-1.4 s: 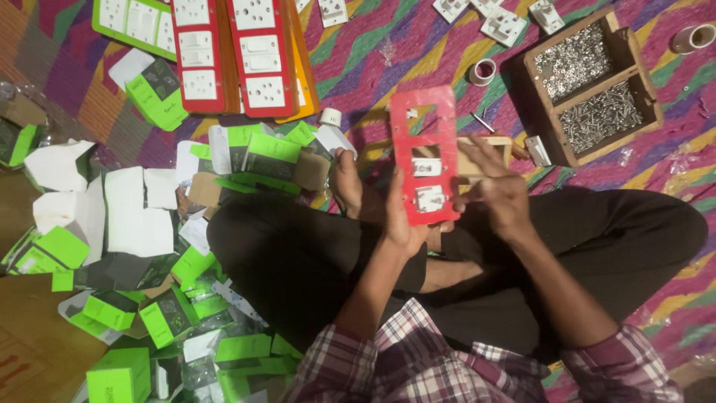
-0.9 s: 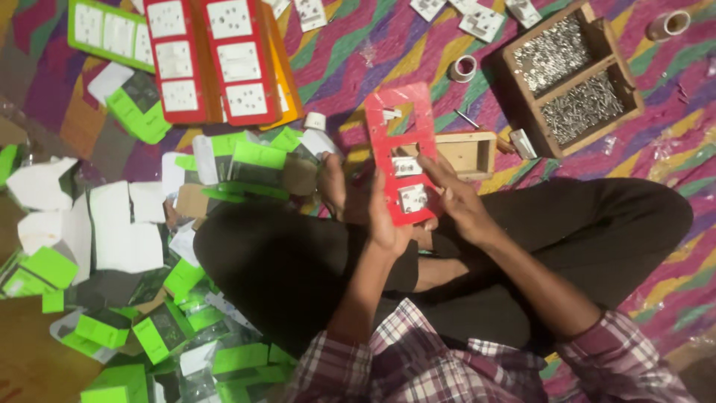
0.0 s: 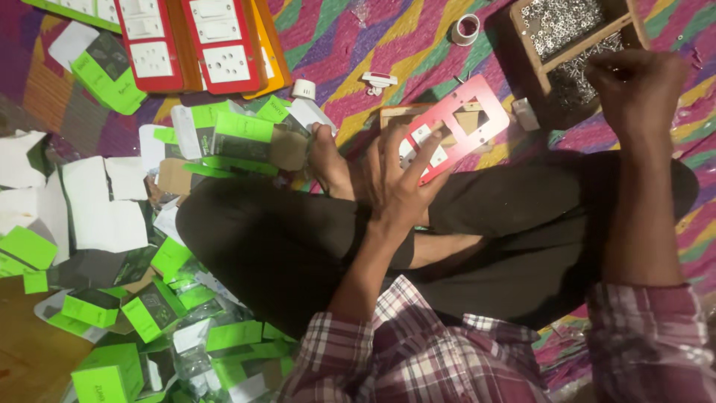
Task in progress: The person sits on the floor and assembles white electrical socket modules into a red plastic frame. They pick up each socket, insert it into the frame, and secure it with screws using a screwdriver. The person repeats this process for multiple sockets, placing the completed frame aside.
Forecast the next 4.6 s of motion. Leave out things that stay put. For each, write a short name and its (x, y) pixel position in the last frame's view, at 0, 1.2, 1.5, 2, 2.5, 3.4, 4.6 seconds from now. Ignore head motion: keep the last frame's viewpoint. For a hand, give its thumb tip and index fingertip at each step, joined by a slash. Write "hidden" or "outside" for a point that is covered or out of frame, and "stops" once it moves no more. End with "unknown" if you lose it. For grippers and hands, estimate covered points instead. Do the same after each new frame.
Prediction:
red plastic frame: (450, 130) (436, 131) (438, 131) (447, 127) (391, 111) (462, 118) (455, 114)
left hand: (445, 164)/(437, 136) (439, 173)/(440, 137) (439, 173)/(440, 138) (446, 172)/(444, 138) (378, 136)/(382, 131) (430, 153)/(429, 126) (440, 154)/(438, 137)
right hand: (596, 69)/(599, 58) (441, 167)/(444, 156) (446, 162)/(448, 151) (442, 158)/(450, 151) (560, 2)/outside (544, 22)/(549, 21) (450, 140)/(449, 130)

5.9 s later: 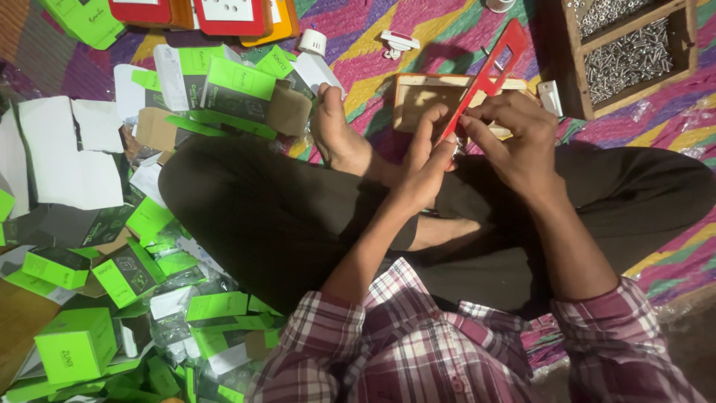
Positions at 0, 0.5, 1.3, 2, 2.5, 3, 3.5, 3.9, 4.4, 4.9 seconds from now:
red plastic frame: (478, 90) (483, 96) (489, 102) (465, 81) (469, 89) (455, 100) (459, 105) (454, 113) (447, 117) (473, 156)
white switch module: (549, 97) (549, 97) (549, 97) (549, 97) (549, 97) (549, 97) (545, 111) (542, 121) (538, 132) (477, 167)
left hand: (453, 137)/(448, 109) (455, 143)/(453, 113) (460, 145)/(457, 116) (454, 140)/(445, 109) (451, 146)/(441, 117) (450, 142)/(441, 116) (448, 153)/(438, 88) (443, 154)/(449, 90) (437, 155)/(462, 92) (457, 192)/(485, 143)
right hand: (468, 121)/(473, 113) (483, 116)/(482, 112) (482, 121)/(484, 119) (465, 109)/(467, 93) (462, 111)/(463, 102) (459, 122)/(458, 116) (535, 95)/(536, 80) (546, 111)/(546, 109) (552, 134)/(547, 122) (613, 61)/(615, 53)

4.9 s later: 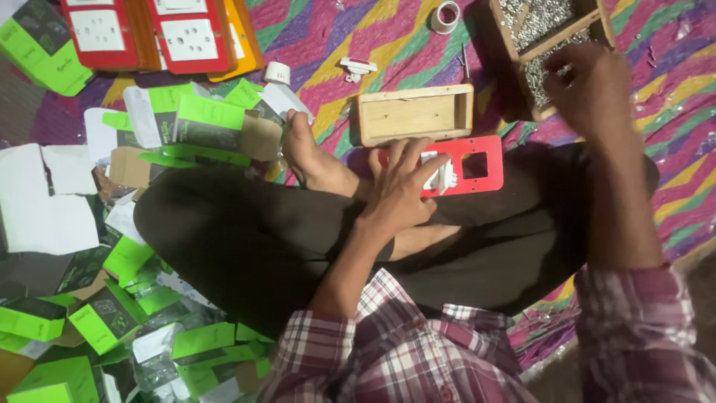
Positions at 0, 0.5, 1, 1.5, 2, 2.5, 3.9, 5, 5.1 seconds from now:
red plastic frame: (439, 168) (445, 169) (432, 171) (433, 168) (437, 167) (438, 168) (432, 157) (423, 159) (424, 159)
white switch module: (444, 177) (447, 174) (436, 170) (438, 164) (435, 168) (443, 171) (436, 162) (429, 159) (429, 160)
left hand: (429, 202)/(448, 155) (449, 189)/(447, 168) (446, 199)/(446, 179) (460, 203)/(466, 180) (438, 189)/(436, 145) (442, 186)/(432, 152) (438, 181)/(426, 146) (433, 187)/(414, 145) (430, 182)/(416, 144)
right hand: (548, 74)/(548, 66) (563, 69)/(569, 64) (454, 134)/(462, 134) (453, 132)/(464, 131) (475, 129)/(476, 119) (471, 123)/(472, 122) (448, 147)/(451, 138) (567, 71)/(566, 64) (575, 72)/(574, 63)

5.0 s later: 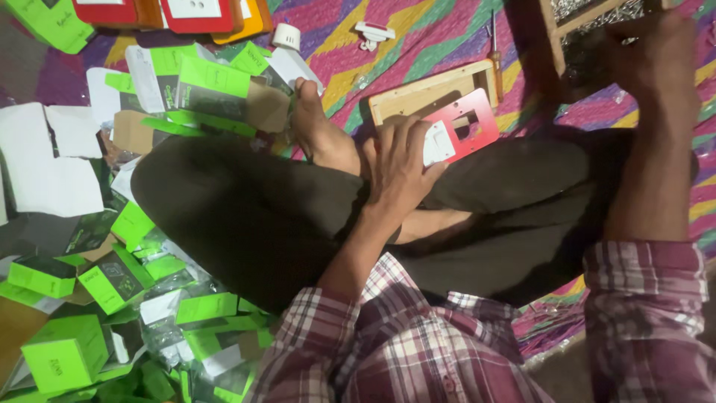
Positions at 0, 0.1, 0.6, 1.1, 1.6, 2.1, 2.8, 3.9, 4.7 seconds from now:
left hand: (444, 170)/(427, 124) (441, 165)/(429, 123) (441, 162)/(431, 124) (444, 162)/(432, 124) (444, 165)/(431, 121) (445, 162)/(440, 127) (446, 163)/(443, 126) (448, 162)/(439, 124) (448, 162)/(445, 128)
right hand: (606, 47)/(606, 39) (616, 49)/(616, 39) (596, 45)/(600, 35) (501, 102)/(505, 78) (451, 137)/(442, 123) (451, 136)/(450, 110) (452, 136)/(450, 119) (462, 127)/(459, 116) (456, 131)/(462, 118)

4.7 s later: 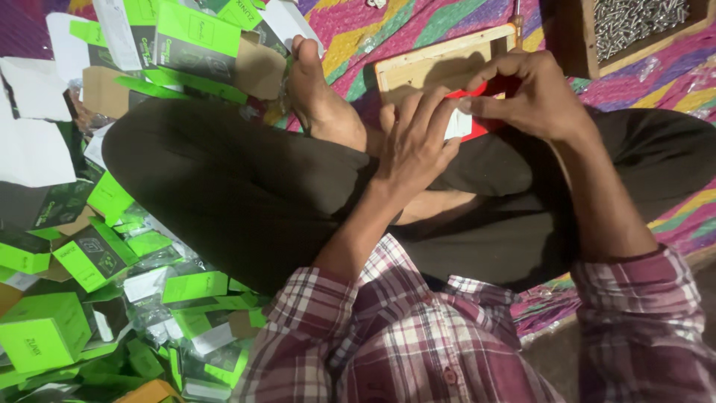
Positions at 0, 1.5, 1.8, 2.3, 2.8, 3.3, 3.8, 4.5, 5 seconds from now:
red plastic frame: (456, 115) (452, 118) (456, 114) (449, 121) (429, 96) (412, 96) (422, 93) (431, 99) (432, 101)
white switch module: (462, 119) (458, 120) (462, 120) (455, 120) (430, 101) (416, 97) (423, 97) (429, 103) (431, 104)
screwdriver with amber handle: (518, 20) (518, 20) (518, 20) (516, 24) (501, 107) (502, 79) (529, 66) (477, 132) (479, 131)
left hand: (455, 140)/(455, 102) (454, 140)/(446, 87) (456, 138)/(453, 88) (453, 127)/(450, 94) (428, 104)/(424, 95) (411, 97)/(409, 86) (420, 104)/(414, 91) (429, 111)/(420, 103) (432, 113)/(424, 103)
right hand: (466, 106)/(473, 92) (454, 106)/(461, 91) (466, 98)/(469, 74) (522, 52)/(532, 44) (502, 121)/(512, 109) (477, 107)/(509, 74) (521, 89)/(545, 55) (481, 145)/(476, 135) (485, 141)/(475, 136)

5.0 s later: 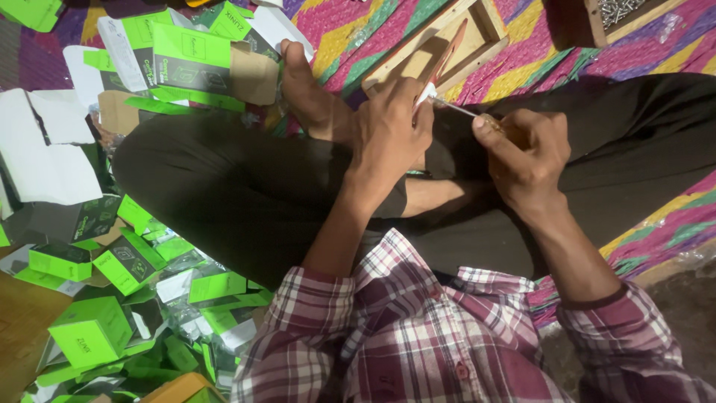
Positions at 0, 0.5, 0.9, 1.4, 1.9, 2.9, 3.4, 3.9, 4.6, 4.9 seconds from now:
red plastic frame: (428, 90) (430, 89) (436, 89) (434, 88) (437, 89) (430, 95) (428, 118) (445, 124) (419, 71) (413, 71)
white switch module: (427, 93) (429, 92) (435, 92) (433, 90) (436, 92) (433, 99) (435, 116) (448, 121) (420, 71) (415, 68)
screwdriver with amber handle: (479, 118) (476, 117) (478, 113) (479, 120) (476, 114) (531, 12) (537, 24) stops
left hand: (429, 102)/(420, 92) (428, 101)/(422, 91) (434, 101)/(428, 90) (432, 102)/(428, 87) (434, 101)/(428, 89) (425, 94)/(419, 65) (426, 102)/(427, 85) (449, 122)/(454, 86) (417, 94)/(425, 62) (385, 77)/(426, 68)
right hand: (490, 127)/(477, 123) (492, 134)/(475, 120) (485, 127)/(485, 110) (477, 124)/(490, 114) (476, 118)/(483, 108) (496, 58)/(523, 8) (468, 76)/(462, 76) outside outside (474, 52)/(473, 48)

